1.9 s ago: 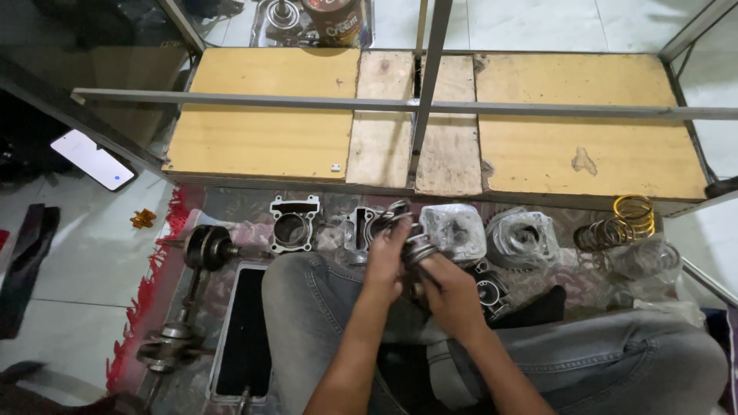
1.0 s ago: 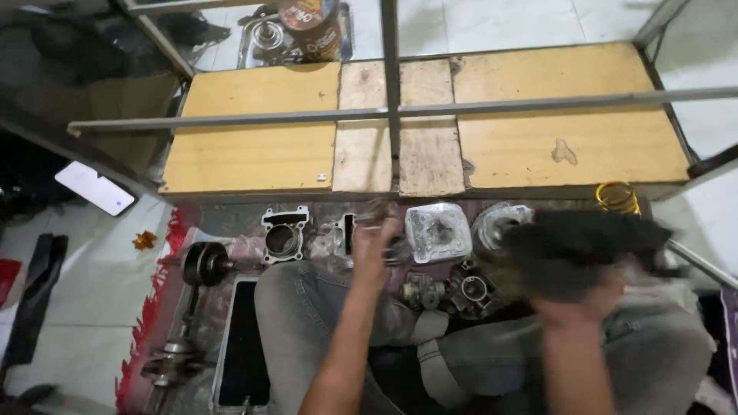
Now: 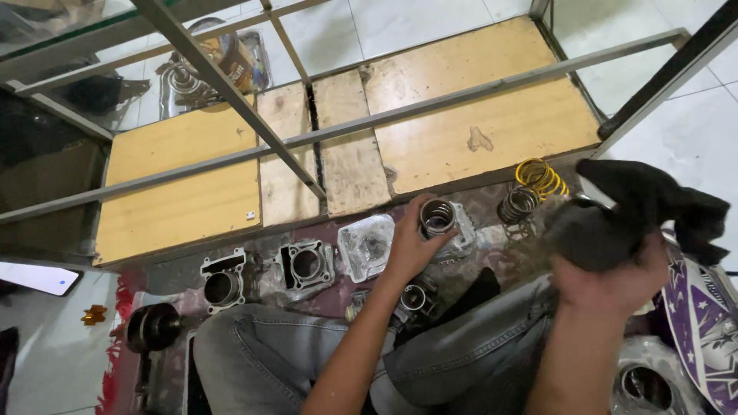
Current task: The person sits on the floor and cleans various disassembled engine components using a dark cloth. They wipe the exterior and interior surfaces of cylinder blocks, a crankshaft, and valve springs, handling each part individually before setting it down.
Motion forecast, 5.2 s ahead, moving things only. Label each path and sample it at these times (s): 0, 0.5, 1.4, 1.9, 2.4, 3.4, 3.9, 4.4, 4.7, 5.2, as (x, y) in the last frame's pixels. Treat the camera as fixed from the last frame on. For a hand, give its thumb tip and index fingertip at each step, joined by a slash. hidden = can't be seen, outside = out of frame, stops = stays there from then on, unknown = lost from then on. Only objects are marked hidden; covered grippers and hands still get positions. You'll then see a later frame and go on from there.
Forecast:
dark cloth: (623, 213) (617, 225) (571, 200) (326, 280) (377, 255) (378, 266) (379, 261) (384, 261) (376, 263) (387, 261)
steel coil spring: (518, 205) (523, 207) (477, 242) (416, 263) (365, 281) (351, 268) (346, 270) (352, 261) (351, 265) (354, 258)
left hand: (457, 232)/(434, 196) (531, 240)/(527, 215) (462, 251)/(448, 230) (325, 267)/(344, 251) (322, 269)/(341, 251) (333, 265)/(339, 252) (342, 275)/(347, 256) (354, 264)/(339, 246) (355, 268)/(347, 254) (356, 266)/(348, 252)
right hand: (654, 226)/(638, 199) (640, 220)/(627, 204) (590, 214)/(589, 180) (343, 316)/(330, 283) (380, 275)/(368, 273) (366, 284)/(363, 285) (378, 266)/(378, 272) (369, 282)/(368, 271) (366, 272)/(366, 266) (371, 280)/(372, 266)

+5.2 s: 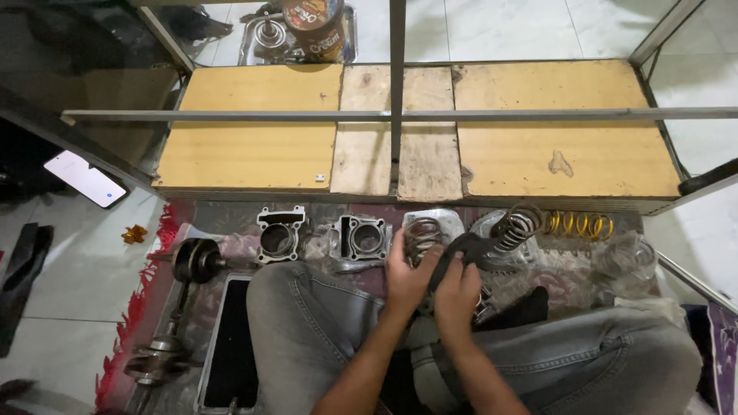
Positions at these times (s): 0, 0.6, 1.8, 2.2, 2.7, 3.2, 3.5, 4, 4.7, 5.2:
dark cloth: (464, 252) (438, 274) (424, 256) (511, 240) (478, 242) (441, 245) (474, 254) (451, 262) (403, 295) (408, 285)
steel coil spring: (423, 242) (414, 258) (389, 248) (428, 254) (461, 295) (417, 263) (422, 250) (407, 253) (395, 265) (403, 272)
left hand: (438, 249)/(429, 233) (431, 262)/(427, 245) (352, 234)/(392, 233) (442, 264)/(424, 227) (467, 313)/(462, 262) (435, 282)/(422, 237) (425, 270)/(415, 220) (378, 229)/(385, 227) (374, 229)/(385, 230) (384, 233)/(389, 233)
right hand: (443, 266)/(445, 253) (448, 254)/(435, 254) (421, 281)/(425, 258) (505, 249)/(502, 233) (489, 246)/(481, 240) (442, 269)/(449, 265) (473, 261)/(468, 252) (450, 263)/(458, 249) (393, 315)/(387, 281) (407, 308)/(400, 276)

